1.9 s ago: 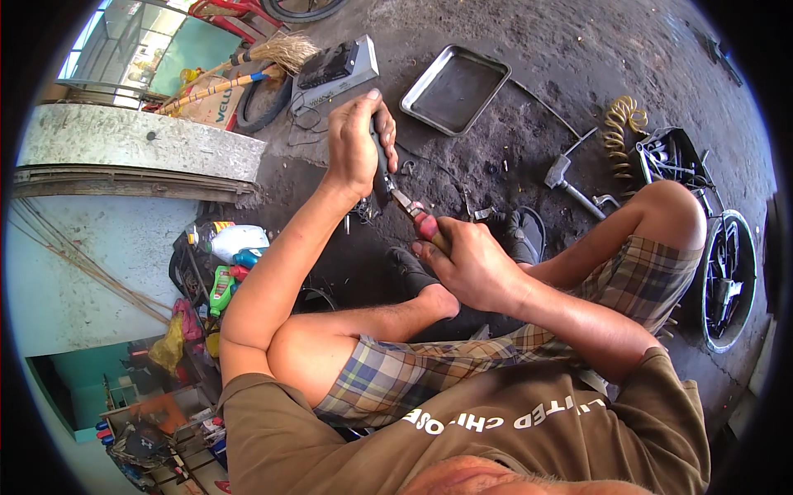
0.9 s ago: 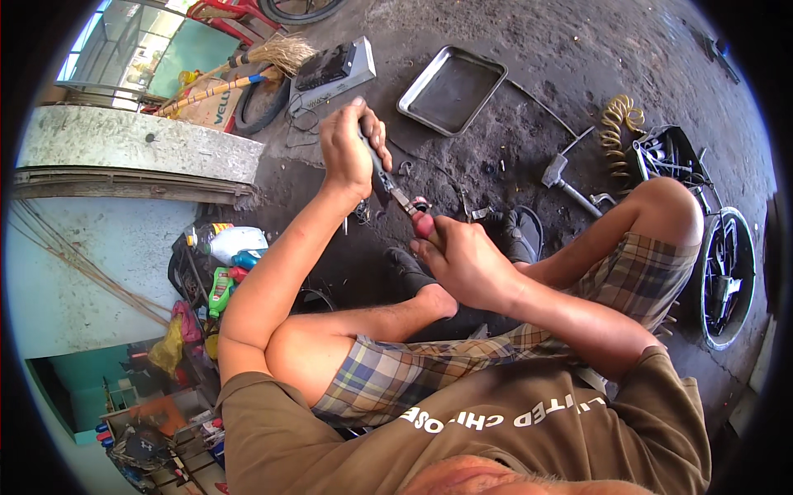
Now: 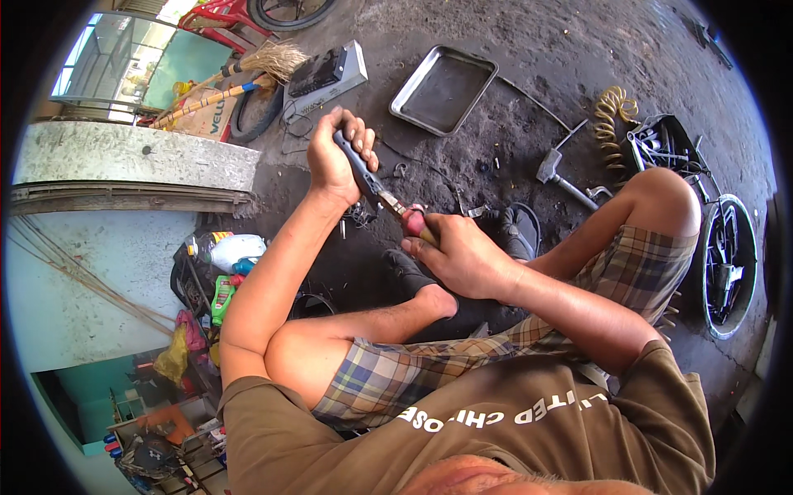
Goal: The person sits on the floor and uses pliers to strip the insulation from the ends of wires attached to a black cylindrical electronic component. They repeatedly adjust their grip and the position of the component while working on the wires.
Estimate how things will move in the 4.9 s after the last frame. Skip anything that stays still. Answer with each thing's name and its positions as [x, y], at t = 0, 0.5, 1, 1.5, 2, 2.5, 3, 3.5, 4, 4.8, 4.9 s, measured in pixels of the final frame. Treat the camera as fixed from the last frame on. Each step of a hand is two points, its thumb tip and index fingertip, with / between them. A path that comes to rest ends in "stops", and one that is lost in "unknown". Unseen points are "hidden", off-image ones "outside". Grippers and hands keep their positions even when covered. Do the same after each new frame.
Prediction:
black cylindrical component with wires: [357, 167] [366, 158] [370, 155] [369, 151] [362, 151] [360, 151] [370, 154] [392, 153] [381, 166] [364, 186] [364, 186]
red and yellow handled cutting pliers: [413, 220] [415, 219] [416, 217] [414, 214] [406, 225] [403, 227] [409, 229] [421, 224] [414, 236] [407, 239] [408, 236]
left hand: [333, 105]/[348, 134] [328, 107]/[369, 143] [328, 106]/[370, 142] [330, 113]/[376, 143] [327, 115]/[372, 141] [322, 127]/[366, 140] [333, 135]/[376, 143] [360, 133]/[400, 144] [363, 110]/[371, 158] [340, 100]/[349, 141] [340, 99]/[348, 142]
right hand: [407, 246]/[427, 248] [407, 243]/[426, 243] [411, 238]/[429, 236] [406, 240]/[418, 244] [413, 226]/[384, 224] [415, 213]/[387, 235] [410, 219]/[396, 240] [409, 223]/[406, 233] [396, 248]/[400, 255] stops

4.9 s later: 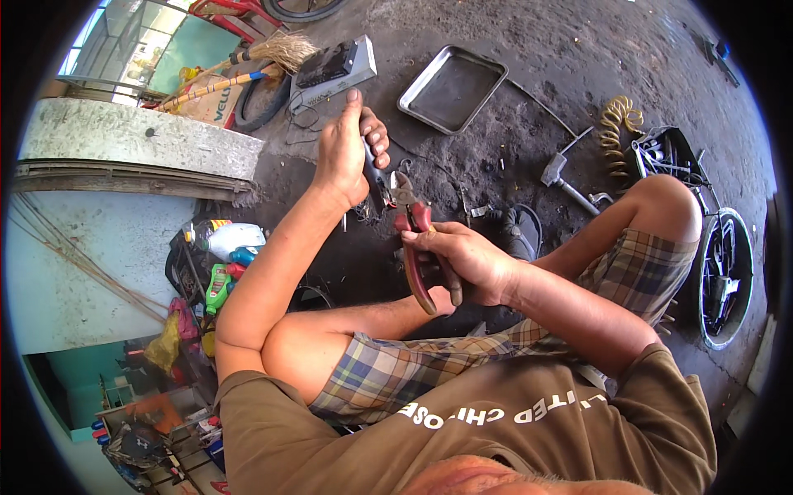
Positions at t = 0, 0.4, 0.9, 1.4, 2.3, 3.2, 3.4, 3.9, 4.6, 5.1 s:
black cylindrical component with wires: [373, 176] [382, 174] [391, 171] [397, 177] [376, 166] [374, 175] [399, 174] [427, 135] [416, 158] [413, 157]
red and yellow handled cutting pliers: [415, 228] [410, 236] [416, 232] [419, 232] [424, 236] [456, 189] [450, 194] [468, 177] [466, 182] [473, 170]
left hand: [355, 87]/[360, 130] [367, 82]/[368, 130] [384, 87]/[379, 137] [390, 95]/[388, 137] [340, 98]/[348, 124] [349, 93]/[368, 124] [374, 92]/[403, 123] [432, 158]/[442, 127] [417, 173]/[432, 143] [414, 180]/[420, 151]
right hand: [407, 235]/[403, 248] [407, 241]/[399, 256] [412, 232]/[401, 250] [401, 228]/[404, 249] [409, 240]/[407, 251] [426, 201]/[441, 203] [418, 209]/[431, 208] [438, 191]/[449, 179] [443, 195]/[449, 189] [446, 188]/[456, 164]

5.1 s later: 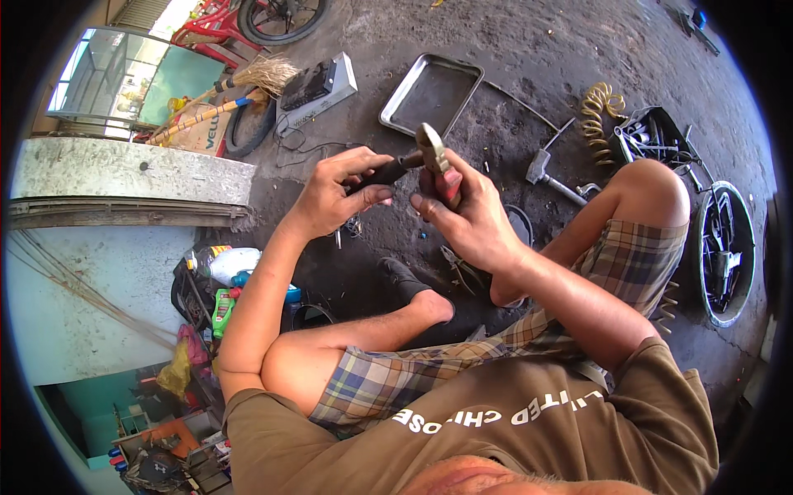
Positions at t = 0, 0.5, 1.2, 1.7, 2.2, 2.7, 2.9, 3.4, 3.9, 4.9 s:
black cylindrical component with wires: [385, 174] [381, 189] [389, 200] [363, 166] [364, 175] [367, 186] [370, 189] [373, 186] [377, 190] [355, 164]
red and yellow handled cutting pliers: [442, 181] [437, 182] [455, 167] [427, 193] [401, 223] [404, 225] [404, 224] [407, 226] [407, 230] [411, 209]
left hand: [388, 196]/[392, 167] [390, 208]/[395, 174] [398, 165]/[410, 187] [353, 132]/[382, 150] [359, 138]/[389, 155] [375, 152]/[400, 174] [383, 156]/[405, 177] [384, 153]/[404, 178] [389, 158]/[406, 184] [353, 141]/[384, 145]
right hand: [418, 201]/[426, 177] [418, 210]/[430, 203] [433, 167]/[437, 176] [415, 215]/[417, 203] [401, 255]/[406, 255] [409, 250]/[411, 249] [410, 249]/[418, 254] [402, 246]/[412, 245] [396, 258]/[403, 258] [401, 219]/[401, 229]

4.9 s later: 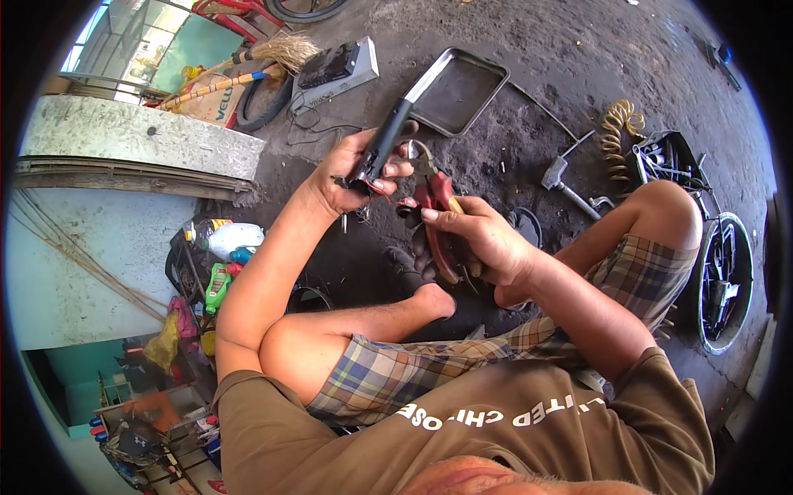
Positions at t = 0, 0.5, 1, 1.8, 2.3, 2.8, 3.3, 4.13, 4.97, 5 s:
black cylindrical component with wires: [382, 146] [419, 189] [444, 152] [434, 156] [401, 149] [391, 147] [394, 147] [400, 145] [391, 134] [390, 134]
red and yellow handled cutting pliers: [437, 198] [490, 151] [510, 154] [506, 147] [453, 179] [412, 228] [417, 219] [423, 218] [406, 224] [405, 222]
left hand: [382, 121]/[415, 131] [431, 155]/[444, 178] [425, 147]/[437, 141] [399, 119]/[428, 129] [361, 101]/[394, 110] [359, 105]/[397, 122] [364, 108]/[398, 122] [375, 123]/[401, 121] [382, 105]/[400, 127] [382, 104]/[398, 126]
right hand: [427, 207]/[424, 218] [460, 156]/[465, 168] [494, 137]/[487, 153] [467, 154]/[472, 165] [436, 193]/[434, 206] [413, 231]/[394, 244] [418, 219]/[398, 236] [419, 210]/[400, 234] [417, 191]/[387, 222] [416, 189]/[387, 219]

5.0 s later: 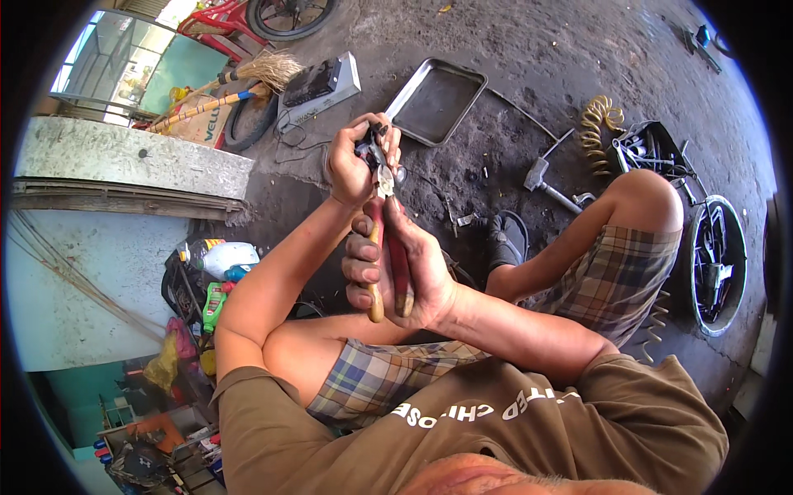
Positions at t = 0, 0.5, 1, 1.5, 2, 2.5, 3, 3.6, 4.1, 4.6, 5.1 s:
black cylindrical component with wires: [370, 148] [370, 144] [391, 169] [412, 152] [377, 140] [373, 141] [383, 142] [380, 135] [396, 134] [389, 153] [383, 142]
red and yellow handled cutting pliers: [387, 230] [399, 196] [422, 184] [437, 173] [424, 182] [422, 179] [411, 185] [411, 179] [420, 184] [445, 160] [421, 179]
left hand: [361, 121]/[377, 141] [347, 113]/[367, 122] [368, 106]/[396, 136] [412, 154]/[417, 158] [367, 132]/[391, 147] [362, 135]/[377, 154] [373, 139]/[385, 157] [380, 142]/[386, 152] [395, 139]/[401, 166] [373, 144]/[407, 160] [364, 131]/[392, 152]
right hand: [395, 198]/[369, 228] [415, 165]/[381, 200] [391, 202]/[406, 195] [410, 188]/[423, 183] [418, 200]/[424, 194] [423, 182]/[427, 194] [405, 212]/[418, 201] [403, 203]/[419, 190] [417, 211]/[423, 203] [425, 184]/[429, 185] [412, 203]/[423, 172]

